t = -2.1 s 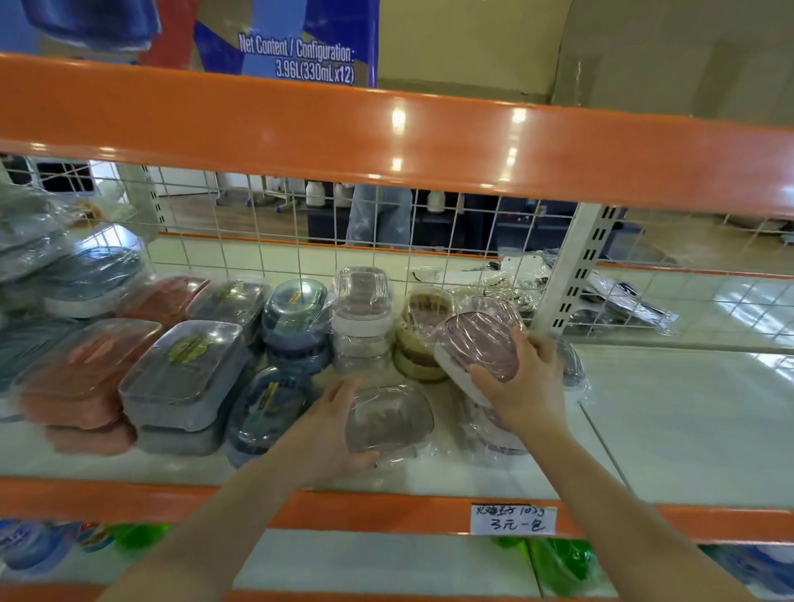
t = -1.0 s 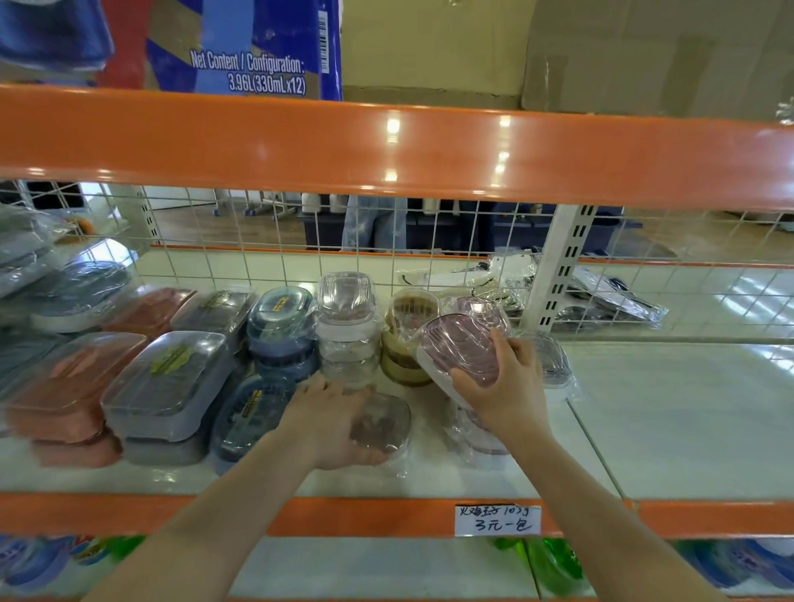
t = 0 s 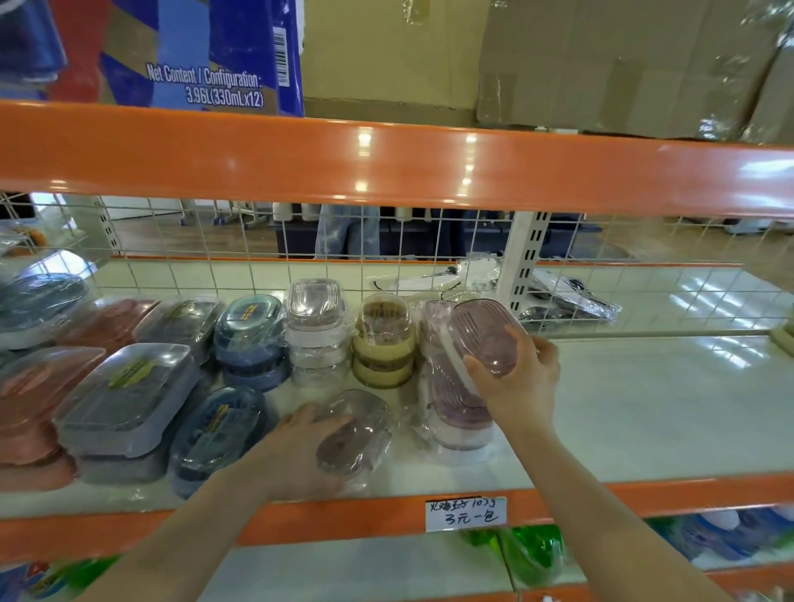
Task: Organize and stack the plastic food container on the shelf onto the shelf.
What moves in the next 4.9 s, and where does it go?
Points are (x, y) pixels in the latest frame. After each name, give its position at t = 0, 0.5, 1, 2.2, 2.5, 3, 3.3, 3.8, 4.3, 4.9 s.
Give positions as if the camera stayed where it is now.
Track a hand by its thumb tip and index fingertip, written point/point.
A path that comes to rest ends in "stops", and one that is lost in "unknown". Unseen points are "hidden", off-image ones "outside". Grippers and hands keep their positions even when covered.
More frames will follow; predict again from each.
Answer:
clear grey plastic container: (352, 434) (312, 415) (316, 418) (312, 403) stops
pink-lidded white container: (481, 341) (490, 361) (460, 327) (411, 357) (425, 328) (468, 316) (457, 316) (447, 311) stops
left hand: (359, 489)/(354, 405) (345, 431)/(319, 400) (349, 411)/(325, 412) (388, 334)/(382, 338) (410, 329)/(389, 332) (430, 348)/(415, 337) (410, 347)/(396, 309) (408, 362)/(390, 313) (419, 341)/(419, 324) (458, 374)/(448, 347)
right hand: (469, 358)/(504, 325) (478, 370)/(503, 346) (445, 330)/(471, 310) (418, 392)/(430, 309) (458, 339)/(480, 315) (485, 306)/(506, 300) (437, 317)/(466, 292) (445, 330)/(449, 297) (489, 326)/(498, 312) (473, 330)/(481, 308)

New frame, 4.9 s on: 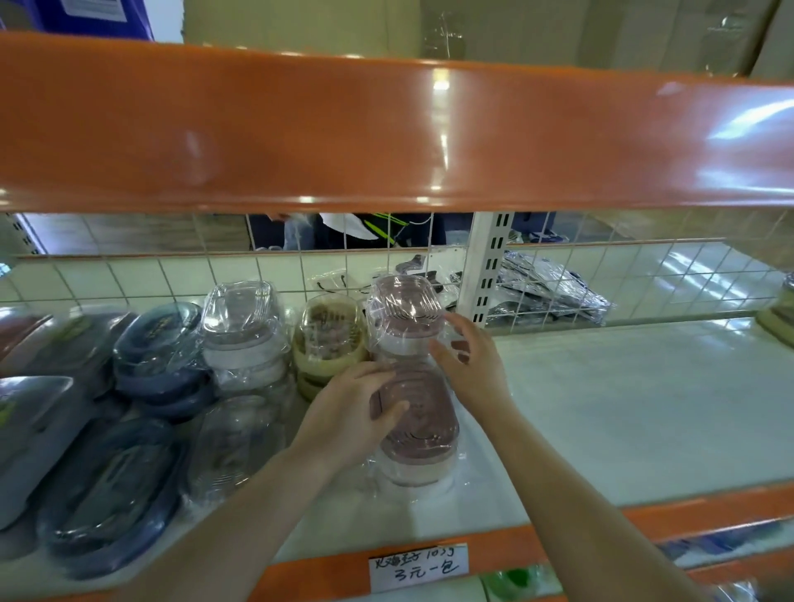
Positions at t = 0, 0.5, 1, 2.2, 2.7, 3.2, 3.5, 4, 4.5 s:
yellow oval container: outside outside outside outside outside outside (790, 298) (768, 295) (702, 315)
left hand: (408, 394)/(399, 360) (358, 410)/(360, 397) (330, 470)/(336, 450) (680, 514)/(655, 478) outside outside outside outside/(780, 286) outside/(722, 319)
right hand: (429, 338)/(439, 309) (424, 328)/(431, 305) (428, 376)/(447, 350) outside outside outside outside outside outside

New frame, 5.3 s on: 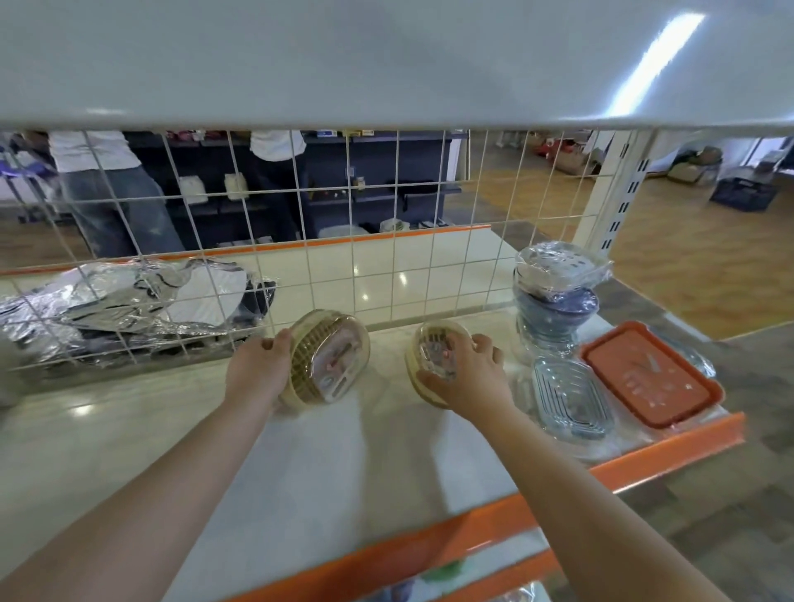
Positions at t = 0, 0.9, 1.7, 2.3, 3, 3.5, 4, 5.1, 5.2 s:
yellow oval container: (325, 357) (339, 366) outside hidden hidden hidden outside outside outside
yellow oval container: (440, 361) (438, 369) outside outside hidden outside outside outside outside
left hand: (283, 320)/(287, 360) (339, 372)/(333, 383) outside unknown
right hand: (419, 370)/(450, 334) (420, 400)/(483, 331) outside/(486, 581) unknown

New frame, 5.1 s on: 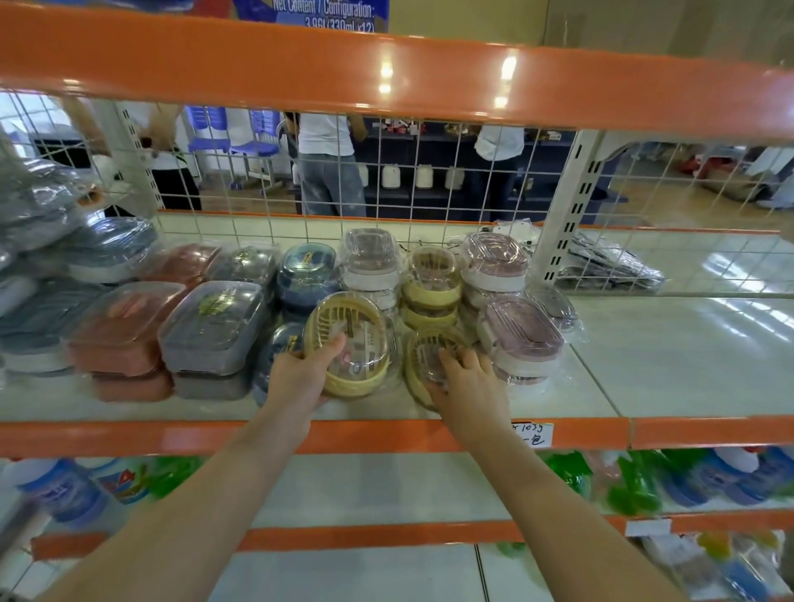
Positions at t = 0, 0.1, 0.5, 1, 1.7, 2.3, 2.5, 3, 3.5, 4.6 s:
yellow oval container: (347, 344) (347, 346) (370, 339) (438, 333) (449, 331) stops
yellow oval container: (437, 364) (436, 361) (448, 379) stops
left hand: (344, 332)/(335, 350) (344, 333)/(336, 350) (365, 330)/(359, 348) (462, 336)/(418, 325) (464, 351)/(434, 300) (644, 379)/(641, 348) (749, 395)/(738, 369) outside outside outside
right hand: (426, 371)/(441, 337) (428, 366)/(441, 332) (475, 346)/(471, 317) (506, 363)/(510, 319) (529, 367)/(530, 320) (756, 426)/(743, 384) outside outside outside outside

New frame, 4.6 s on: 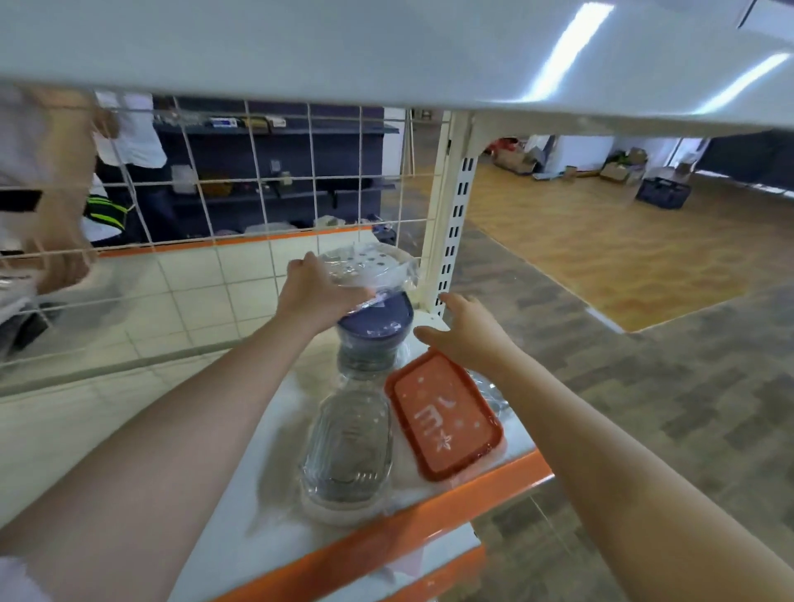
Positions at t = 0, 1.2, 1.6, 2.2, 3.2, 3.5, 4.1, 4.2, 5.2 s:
clear white plastic container: (367, 272) (149, 347) (17, 449) outside hidden hidden hidden hidden hidden
blue oval container: (375, 321) (245, 327) (146, 444) outside hidden hidden hidden hidden hidden
left hand: (374, 290)/(321, 262) (114, 337)/(143, 352) outside/(22, 443) outside unknown
right hand: (414, 326)/(437, 289) (228, 329)/(253, 318) (35, 503)/(154, 436) outside unknown

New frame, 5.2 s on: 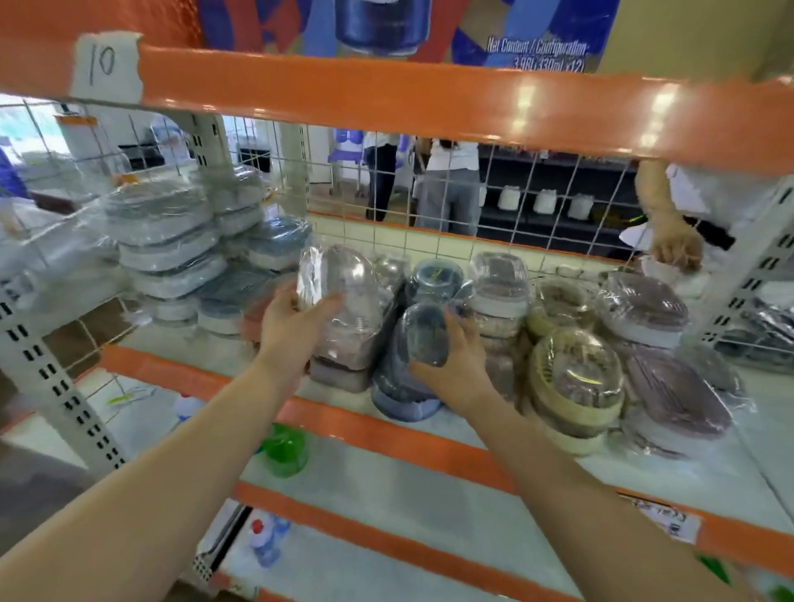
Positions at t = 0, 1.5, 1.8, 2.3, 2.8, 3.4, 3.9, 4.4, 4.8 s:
clear white plastic container: (340, 295) (664, 382) outside outside outside (708, 310) (523, 340) (500, 364) (521, 360)
left hand: (341, 293)/(329, 296) (646, 381)/(632, 363) (729, 394)/(726, 377) (733, 420)/(695, 389) (715, 407)/(691, 384) (493, 349)/(484, 323) (441, 341)/(436, 337) (434, 344)/(435, 326) (440, 336)/(437, 323)
right hand: (409, 357)/(441, 305) (686, 427)/(726, 394) outside outside outside (745, 326)/(787, 309) (556, 339)/(576, 331) (524, 350)/(554, 334) (546, 353)/(567, 343)

